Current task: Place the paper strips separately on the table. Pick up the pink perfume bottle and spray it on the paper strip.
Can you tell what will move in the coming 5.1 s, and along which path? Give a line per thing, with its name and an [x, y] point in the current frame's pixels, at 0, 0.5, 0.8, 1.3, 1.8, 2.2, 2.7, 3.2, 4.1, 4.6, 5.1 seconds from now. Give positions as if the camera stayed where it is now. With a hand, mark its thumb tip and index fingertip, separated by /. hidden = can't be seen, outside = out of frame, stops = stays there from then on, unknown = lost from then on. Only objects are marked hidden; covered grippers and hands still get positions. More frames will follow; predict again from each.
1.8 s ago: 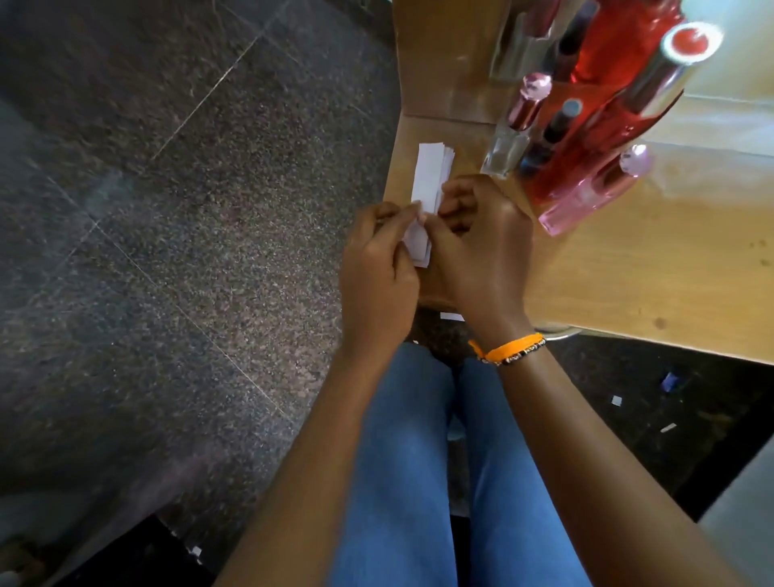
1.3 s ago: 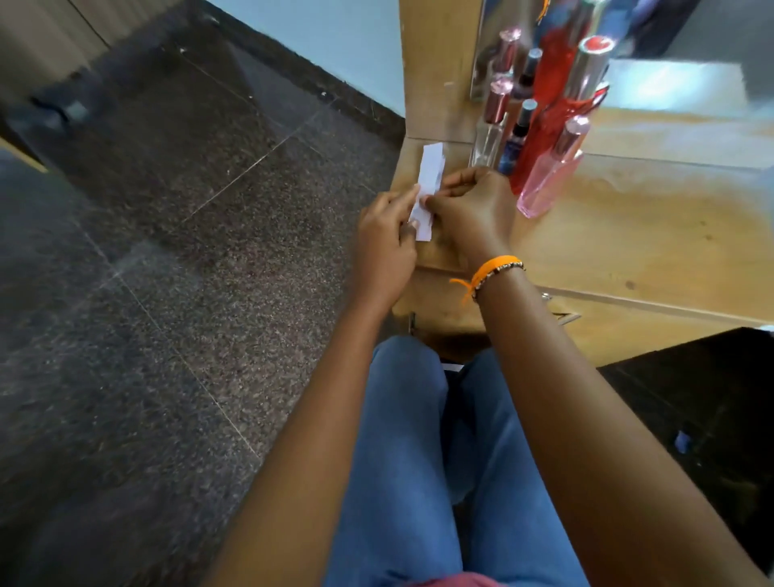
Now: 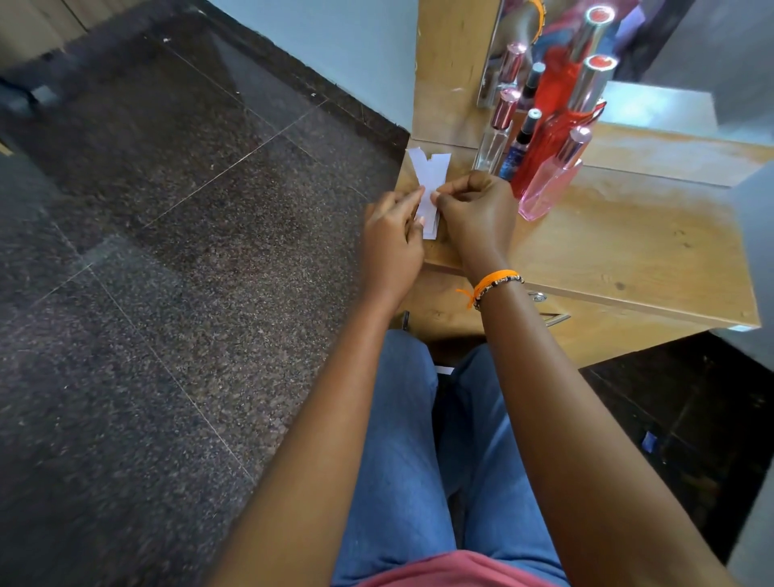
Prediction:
white paper strip: [428, 188] [442, 178] [519, 215] [580, 240] [581, 242] [583, 243] [583, 243] [583, 243] [583, 243] [592, 254] [553, 267]
pink perfume bottle: [547, 186] [547, 186] [547, 186] [547, 186] [549, 186] [544, 222] [575, 281] [566, 264] [670, 263] [672, 264] [645, 278]
metallic pink perfume cap: [573, 145] [573, 145] [573, 145] [573, 145] [572, 150] [564, 187] [651, 224] [645, 248] hidden hidden hidden
left hand: [418, 218]/[420, 184] [415, 219]/[415, 188] [445, 219]/[455, 189] [519, 233]/[536, 200] [493, 210]/[512, 194] [564, 217]/[566, 206] [593, 262]/[594, 250] [584, 251]/[582, 227] [580, 216]/[569, 200] [570, 219]/[577, 217] [538, 223]/[558, 215]
right hand: [435, 195]/[438, 196] [451, 187]/[451, 186] [523, 222]/[536, 223] [583, 239]/[593, 226] [527, 202]/[566, 166] [541, 244]/[563, 198] [663, 163]/[684, 154] [623, 258]/[641, 213] [659, 263]/[722, 181] [677, 260]/[703, 183] [636, 264]/[629, 203]

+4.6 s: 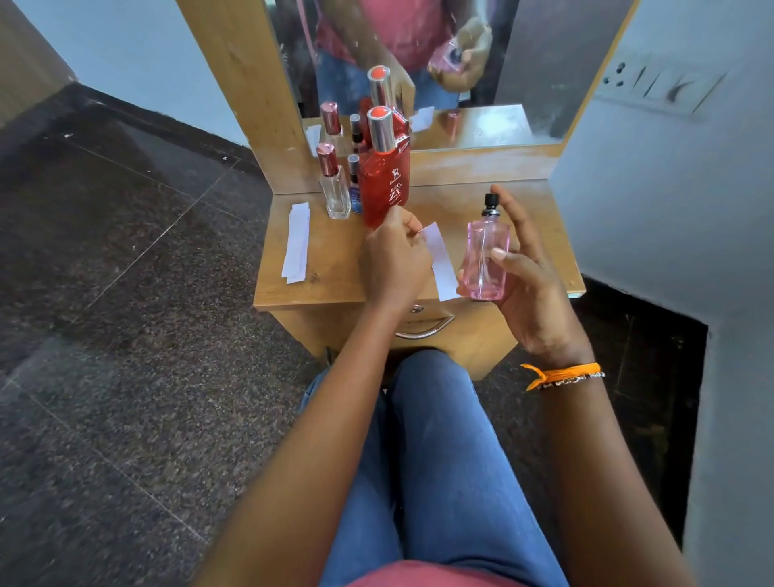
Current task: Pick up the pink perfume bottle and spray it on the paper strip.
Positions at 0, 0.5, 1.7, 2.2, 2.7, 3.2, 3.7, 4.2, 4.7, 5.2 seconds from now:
white paper strip: [440, 260] [400, 282] [411, 300] [415, 302] [406, 295] [395, 273] [412, 258] [409, 266] stops
pink perfume bottle: [486, 258] [457, 279] [436, 279] [437, 280] [452, 269] [447, 266] [454, 259] [426, 262] [399, 261] [400, 272]
metallic pink perfume cap: hidden hidden hidden hidden hidden hidden hidden hidden [461, 208] [417, 230]
left hand: [415, 235]/[420, 232] [380, 247]/[391, 237] [410, 277]/[409, 237] [413, 283]/[409, 243] [403, 281]/[401, 242] [393, 265]/[386, 225] [413, 259]/[408, 236] [433, 262]/[442, 242] [405, 264]/[403, 227] [407, 276]/[408, 241]
right hand: [487, 255]/[489, 188] [446, 268]/[430, 218] [432, 293]/[416, 235] [435, 291]/[421, 236] [452, 286]/[437, 225] [447, 283]/[434, 222] [444, 272]/[439, 218] [453, 232]/[440, 200] [456, 218]/[456, 197] [417, 232]/[412, 201]

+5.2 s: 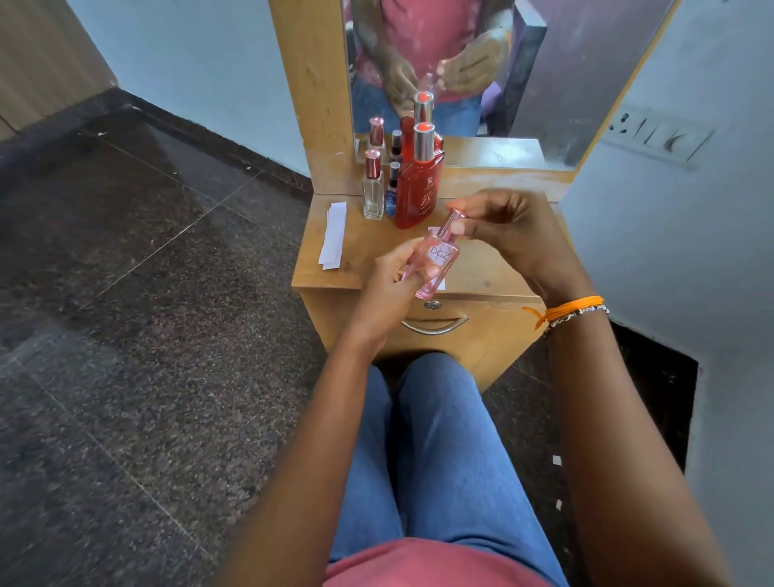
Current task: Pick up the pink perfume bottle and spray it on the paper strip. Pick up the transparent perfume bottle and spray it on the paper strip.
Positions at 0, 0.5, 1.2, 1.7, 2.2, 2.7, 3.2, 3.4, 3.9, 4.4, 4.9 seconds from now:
white paper strip: hidden hidden [332, 231] [332, 231] [332, 231] [327, 229] [334, 218] [345, 228] [472, 255] stops
pink perfume bottle: [432, 263] [434, 257] [440, 209] stops
metallic pink perfume cap: [452, 225] [458, 226] [446, 180] stops
left hand: [438, 267]/[439, 239] [446, 265]/[431, 239] [421, 263]/[429, 254] [378, 249]/[388, 238] [316, 262]/[320, 235] [309, 267]/[318, 234] [313, 269]/[322, 236] [318, 260]/[325, 224] [422, 271]/[426, 244] [431, 264]/[433, 240] [362, 236]/[366, 216]
right hand: [452, 227]/[449, 202] [443, 264]/[442, 235] [456, 213]/[447, 192] [447, 223]/[441, 209] [346, 237]/[346, 235] [331, 240]/[337, 241] [346, 235]/[346, 236] [361, 243]/[362, 239] [472, 262]/[477, 256] [474, 262]/[476, 254] [384, 169]/[361, 145]

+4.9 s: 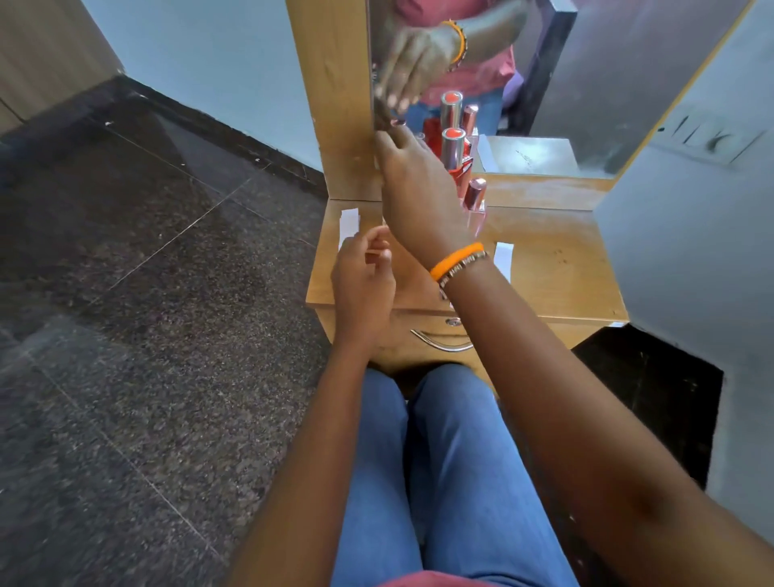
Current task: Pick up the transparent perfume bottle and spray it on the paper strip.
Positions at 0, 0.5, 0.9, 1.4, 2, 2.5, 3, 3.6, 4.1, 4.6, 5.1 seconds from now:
white paper strip: [503, 261] [503, 261] [503, 261] [503, 261] [503, 261] [503, 261] [516, 285] [515, 284] [511, 290] [482, 291] [490, 296]
transparent perfume bottle: [384, 212] [376, 219] [397, 250] [433, 272] [470, 283] [511, 262] [533, 261] [549, 260] [561, 264] [534, 278] [528, 265]
metallic rose perfume cap: [401, 186] [410, 202] [418, 216] [462, 221] [548, 274] hidden hidden hidden hidden hidden hidden
left hand: [382, 251]/[386, 228] [360, 250]/[355, 216] [420, 241]/[408, 220] [436, 269]/[438, 247] [465, 283]/[472, 256] [509, 256]/[518, 227] [503, 280]/[495, 269] [499, 280]/[496, 265] [498, 279]/[497, 274] [471, 270]/[473, 263] [480, 279]/[479, 262]
right hand: [407, 179]/[383, 152] [392, 184]/[363, 177] [421, 228]/[403, 214] [458, 233]/[442, 206] [556, 270]/[549, 258] [514, 276]/[526, 229] [535, 274]/[542, 235] [547, 267]/[556, 232] [554, 252]/[545, 238] [543, 253]/[501, 233] [516, 279]/[519, 222]

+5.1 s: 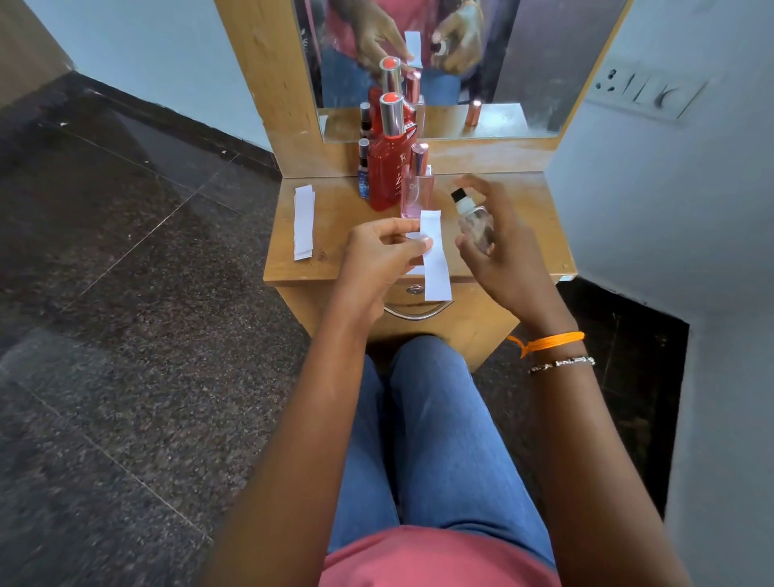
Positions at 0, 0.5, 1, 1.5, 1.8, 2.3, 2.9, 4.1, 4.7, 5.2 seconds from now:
white paper strip: [434, 255] [441, 254] [444, 258] [444, 256] [442, 247] stops
transparent perfume bottle: [475, 225] [462, 236] [465, 236] [491, 223] [495, 222] [493, 225] [490, 211] [448, 237] [451, 241] [453, 250]
metallic rose perfume cap: hidden hidden hidden hidden hidden hidden hidden [511, 192] [485, 206] [485, 209]
left hand: [428, 242]/[426, 225] [434, 242]/[431, 224] [437, 247]/[433, 227] [444, 237]/[436, 231] [441, 238]/[438, 232] [446, 253]/[442, 232] [447, 238]/[447, 212] [443, 249]/[449, 207] [448, 253]/[459, 209] [453, 259]/[460, 218]
right hand: [463, 239]/[460, 182] [451, 247]/[444, 196] [458, 249]/[448, 198] [487, 242]/[476, 184] [493, 241]/[479, 182] [488, 242]/[477, 184] [479, 209]/[482, 173] [503, 200]/[516, 178] [477, 194]/[489, 190] [467, 211]/[488, 180]

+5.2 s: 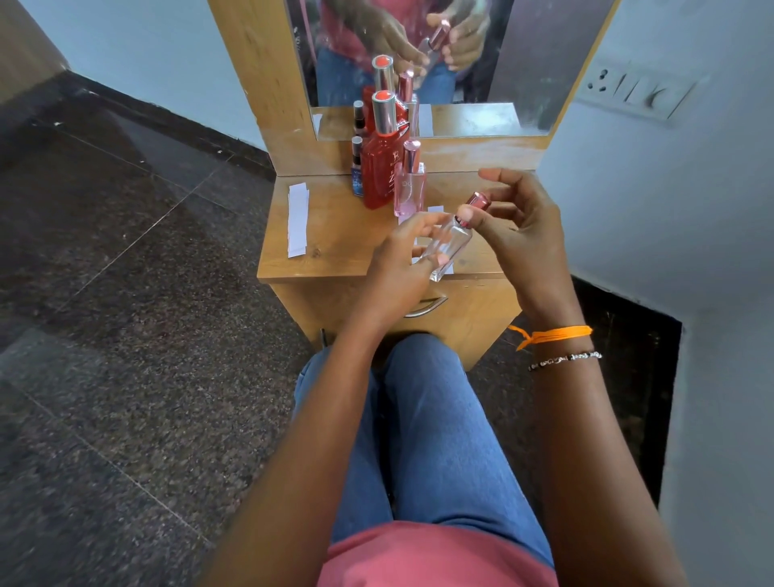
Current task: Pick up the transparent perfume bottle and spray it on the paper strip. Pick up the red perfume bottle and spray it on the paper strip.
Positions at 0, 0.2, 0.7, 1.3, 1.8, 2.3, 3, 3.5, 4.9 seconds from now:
white paper strip: hidden hidden hidden [295, 215] [295, 215] [295, 215] [289, 211] [295, 212] [338, 230]
transparent perfume bottle: [445, 247] [449, 247] [448, 231] [441, 190] stops
metallic rose perfume cap: [475, 206] [469, 207] [473, 194] [451, 153] [447, 157] stops
left hand: [445, 255]/[452, 214] [454, 252]/[448, 214] [441, 245]/[435, 222] [411, 237]/[420, 226] [410, 238]/[420, 229] [296, 244]/[295, 219] [293, 250]/[292, 220] [293, 250]/[286, 223] [296, 245]/[293, 217]
right hand: [458, 208]/[479, 177] [447, 238]/[455, 212] [454, 233]/[454, 196] [452, 187]/[448, 147] [445, 197]/[449, 157] [356, 226]/[348, 216] [299, 224]/[307, 218] [311, 218]/[308, 219] [364, 235]/[361, 236]

